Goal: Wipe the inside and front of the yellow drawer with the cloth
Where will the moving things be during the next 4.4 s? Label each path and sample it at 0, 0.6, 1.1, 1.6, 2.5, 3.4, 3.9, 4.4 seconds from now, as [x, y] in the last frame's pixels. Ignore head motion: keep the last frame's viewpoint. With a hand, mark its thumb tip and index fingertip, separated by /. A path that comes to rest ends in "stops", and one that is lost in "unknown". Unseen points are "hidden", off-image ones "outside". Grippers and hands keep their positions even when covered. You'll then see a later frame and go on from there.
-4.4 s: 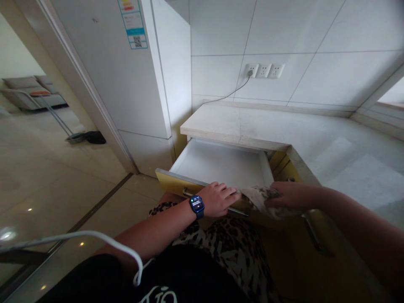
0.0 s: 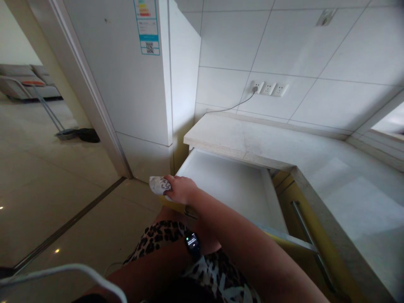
patterned cleaning cloth: [160, 185] [185, 167] [177, 176] [206, 182] [270, 213] [269, 200] [271, 201] [272, 203]
yellow drawer with metal handle: [232, 195] [224, 189] [222, 190] [219, 192] [216, 192] [215, 193] [212, 191] [218, 191]
left hand: [223, 231]/[225, 227] [229, 226]/[222, 226] [224, 220]/[223, 222] [223, 224]/[227, 223] [222, 227]/[226, 223] stops
right hand: [165, 195]/[166, 180] [188, 159]/[187, 153] [179, 186]/[176, 163] [208, 179]/[200, 173] [276, 202]/[266, 194] [262, 202]/[278, 197] unknown

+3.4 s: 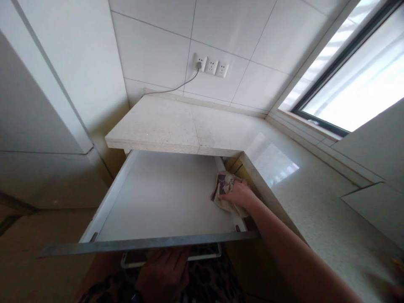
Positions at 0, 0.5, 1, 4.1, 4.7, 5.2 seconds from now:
patterned cleaning cloth: [226, 191] [227, 193] [229, 194] [98, 206] [166, 177] [202, 173]
yellow drawer with metal handle: [169, 212] [167, 210] [170, 203] [152, 204] [164, 214] [175, 189]
left hand: [181, 262]/[189, 251] [182, 261]/[188, 252] [185, 261]/[188, 249] [184, 249]/[179, 245] [193, 256]/[181, 252] [193, 216]/[185, 213]

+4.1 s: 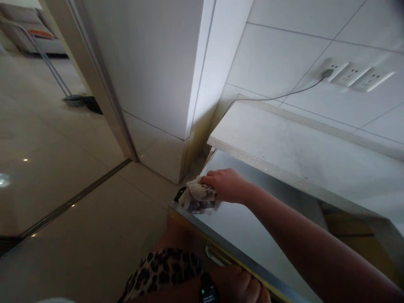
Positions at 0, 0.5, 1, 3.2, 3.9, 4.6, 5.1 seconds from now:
patterned cleaning cloth: [198, 196] [276, 208] [325, 229] [224, 176] [316, 219] [278, 199] [337, 234]
yellow drawer with metal handle: [252, 229] [275, 255] [284, 228] [295, 213] stops
left hand: [265, 300]/[259, 291] outside/[262, 302] [278, 264]/[263, 251] unknown
right hand: [212, 195]/[202, 183] [303, 220]/[289, 192] [354, 239]/[347, 217] [230, 194]/[239, 178] [314, 232]/[331, 228] [282, 218]/[294, 208] [327, 246]/[355, 241]

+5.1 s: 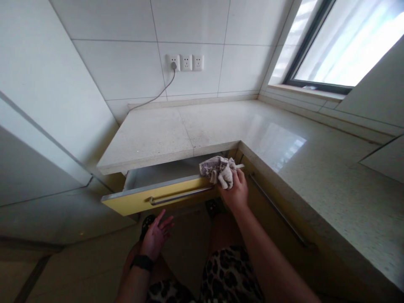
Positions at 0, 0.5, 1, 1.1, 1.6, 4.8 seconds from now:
patterned cleaning cloth: [220, 171] [158, 180] [190, 172] [208, 165] [159, 176] hidden
yellow drawer with metal handle: [177, 185] [183, 178] [179, 177] [178, 174] [180, 171] [182, 176]
left hand: [160, 219]/[163, 211] [168, 222]/[173, 217] [170, 227]/[176, 223] [172, 226]/[178, 223] [178, 230]/[182, 227] [181, 181]/[175, 184]
right hand: [220, 182]/[226, 168] [166, 196]/[166, 175] [198, 180]/[199, 169] [211, 175]/[214, 166] [169, 188]/[170, 176] unknown

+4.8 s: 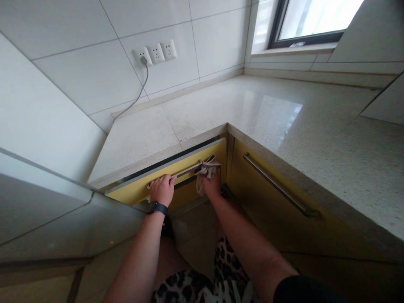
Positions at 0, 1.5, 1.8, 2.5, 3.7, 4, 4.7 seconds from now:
patterned cleaning cloth: hidden [181, 170] [151, 190] [168, 229] [169, 242] [167, 240] [170, 237]
left hand: [175, 178]/[171, 182] [155, 198]/[156, 184] [157, 200]/[158, 186] [143, 220]/[140, 197] [169, 259]/[165, 222] [167, 251]/[159, 233] [159, 238]/[153, 228]

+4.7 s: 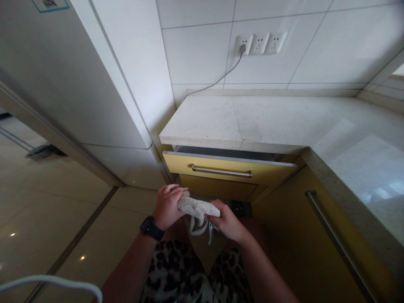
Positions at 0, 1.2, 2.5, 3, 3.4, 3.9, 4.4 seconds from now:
patterned cleaning cloth: [199, 215] [202, 205] [149, 171] [152, 177] [153, 181] [156, 186] [174, 192]
yellow drawer with metal handle: [225, 167] [225, 167] [228, 166] [229, 168] [229, 175] stops
left hand: [190, 209]/[188, 198] [192, 200]/[192, 193] [148, 166]/[154, 164] unknown
right hand: [206, 216]/[205, 214] [198, 225]/[193, 201] [226, 180]/[224, 175] [212, 179]/[215, 177] [212, 194]/[214, 193] stops

